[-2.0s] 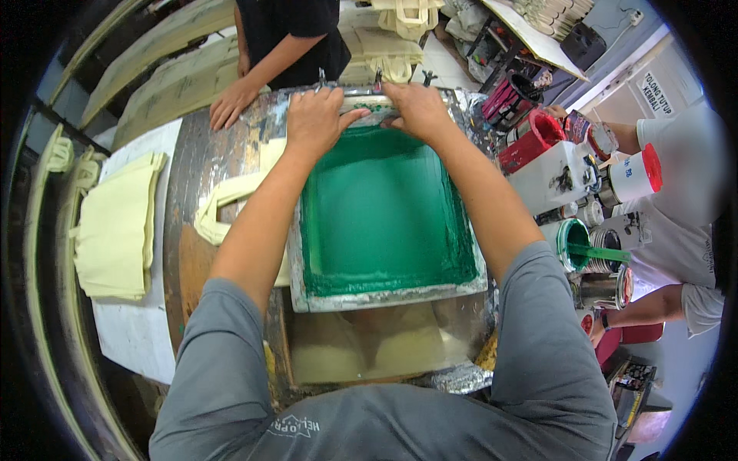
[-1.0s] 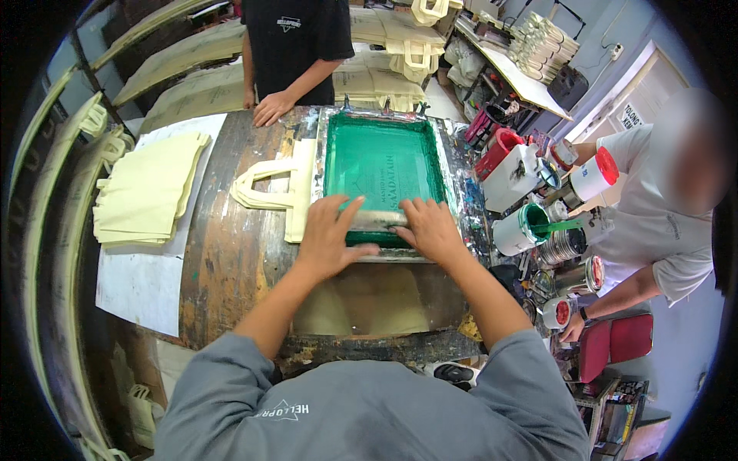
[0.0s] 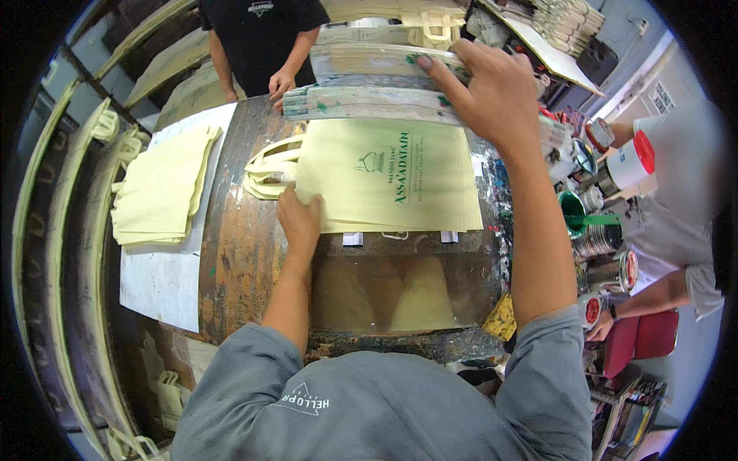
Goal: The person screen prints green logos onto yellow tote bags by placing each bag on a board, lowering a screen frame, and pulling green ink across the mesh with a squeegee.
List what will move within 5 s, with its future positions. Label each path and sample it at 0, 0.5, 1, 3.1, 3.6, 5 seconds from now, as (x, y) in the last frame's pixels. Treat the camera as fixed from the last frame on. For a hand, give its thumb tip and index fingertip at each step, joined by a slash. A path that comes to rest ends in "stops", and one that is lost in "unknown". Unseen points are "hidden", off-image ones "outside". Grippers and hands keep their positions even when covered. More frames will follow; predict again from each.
wooden squeegee: (386, 62) (388, 52) hidden (400, 118) (400, 209) (401, 78)
screen frame with green mesh: (409, 106) (427, 94) (388, 86) (398, 170) (398, 170) (420, 111)
yellow tote bag: (386, 175) (258, 153) (203, 110) hidden hidden hidden
left hand: (319, 194)/(294, 183) (216, 154)/(183, 145) (451, 272)/(439, 216) (403, 123)/(373, 114) (400, 211)/(370, 200) (328, 214)/(300, 198)
right hand: (421, 65)/(459, 65) (413, 46)/(459, 55) (422, 30)/(461, 56) (420, 136)/(423, 113) (428, 220)/(425, 193) (419, 89)/(456, 79)

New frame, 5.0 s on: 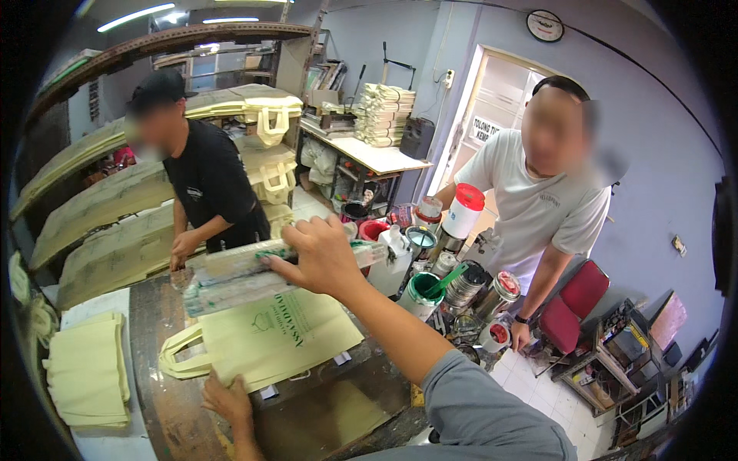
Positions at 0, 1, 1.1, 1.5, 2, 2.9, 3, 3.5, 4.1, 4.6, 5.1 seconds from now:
wooden squeegee: (256, 258) (249, 237) (242, 234) stops
screen frame with green mesh: (277, 277) (278, 257) (275, 253) stops
yellow tote bag: (277, 332) (142, 374) (154, 257) (154, 257) (154, 257) (154, 257) (154, 257) (154, 257) (154, 257) hidden hidden
left hand: (240, 379)/(211, 371) (139, 364)/(125, 356) (262, 400)/(252, 397) (332, 425)/(320, 417) stops
right hand: (270, 263)/(293, 243) (265, 239)/(289, 223) (262, 232)/(287, 216) (260, 226)/(291, 215) (260, 226)/(287, 214) (261, 227)/(288, 215) (262, 227)/(288, 213) (261, 227)/(290, 217) stops

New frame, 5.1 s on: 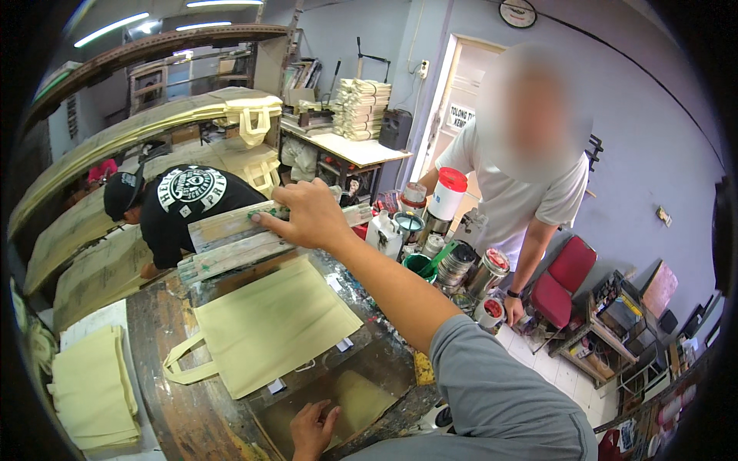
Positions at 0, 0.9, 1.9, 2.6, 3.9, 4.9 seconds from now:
wooden squeegee: (238, 225) (236, 228) (234, 221) hidden (255, 271) (257, 274)
screen frame with green mesh: (269, 243) (267, 248) (254, 245) (267, 247) (286, 316) (281, 318)
left hand: (339, 410)/(327, 405) outside (358, 363)/(325, 334) (357, 349)/(316, 322) (293, 405)/(242, 385) (261, 278)/(234, 281)
right hand: (258, 219)/(286, 209) (255, 223)/(281, 211) (251, 208)/(285, 207) (250, 200)/(279, 198) (277, 271)/(269, 255) (279, 279)/(270, 261)

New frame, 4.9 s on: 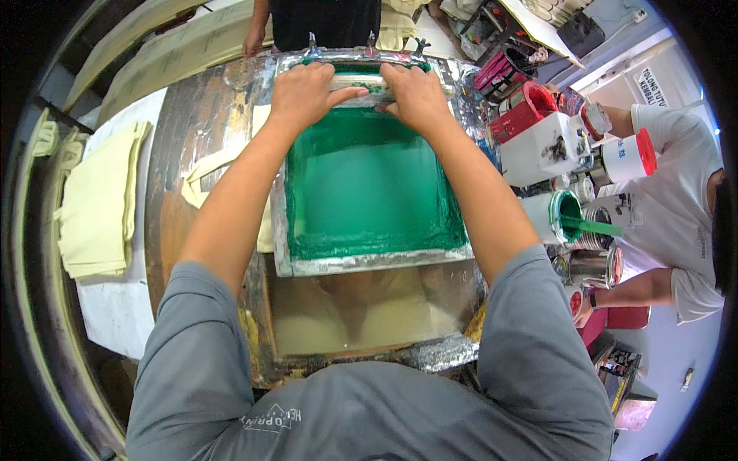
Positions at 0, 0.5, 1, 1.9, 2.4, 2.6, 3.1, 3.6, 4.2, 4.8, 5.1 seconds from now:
wooden squeegee: (360, 88) (363, 214) (368, 239) (367, 7) outside (372, 36) (369, 124) (367, 173) (361, 159) (364, 63) (364, 63)
screen frame with green mesh: (367, 171) (367, 171) (368, 162) (392, 80) (420, 53) (383, 42) (348, 44) (373, 156) (366, 161) stops
yellow tote bag: (261, 179) (261, 179) (261, 179) (351, 164) (183, 160) (149, 213) (149, 213) (149, 213) (149, 213) hidden hidden
left hand: (364, 96)/(321, 85) (362, 228)/(320, 216) (303, 281)/(264, 241) (255, 197)/(235, 182) (102, 158)/(71, 173) (347, 230)/(338, 179) (396, 226)/(354, 177) (324, 263)/(273, 213) (327, 281)/(270, 228) (331, 190)/(287, 117) (358, 65)/(324, 52)
right hand: (387, 105)/(387, 78) (395, 226)/(396, 198) (374, 262)/(397, 233) (411, 5)/(481, 21) outside outside outside/(473, 15) (410, 203)/(419, 161) (392, 175)/(396, 153) (395, 81)/(392, 53) (391, 80)/(395, 53)

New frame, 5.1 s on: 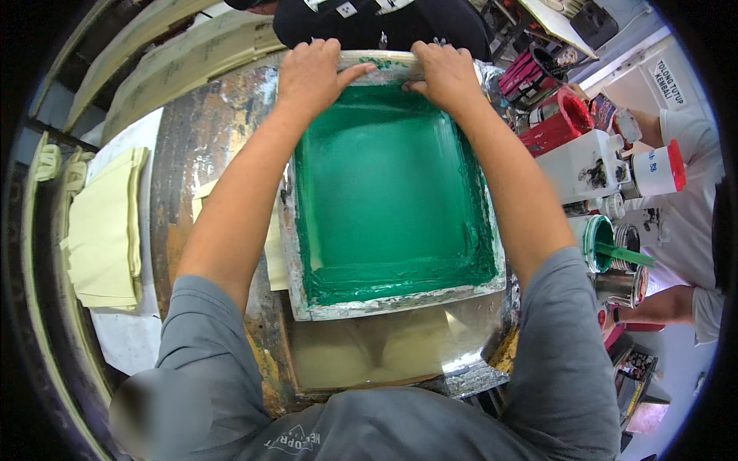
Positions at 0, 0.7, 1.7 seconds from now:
wooden squeegee: (378, 67) (395, 217) (409, 198)
left hand: (372, 70)/(332, 56) (384, 235)/(339, 223) (316, 267)/(239, 213)
right hand: (410, 84)/(413, 54) (442, 232)/(446, 204) (470, 237)/(523, 199)

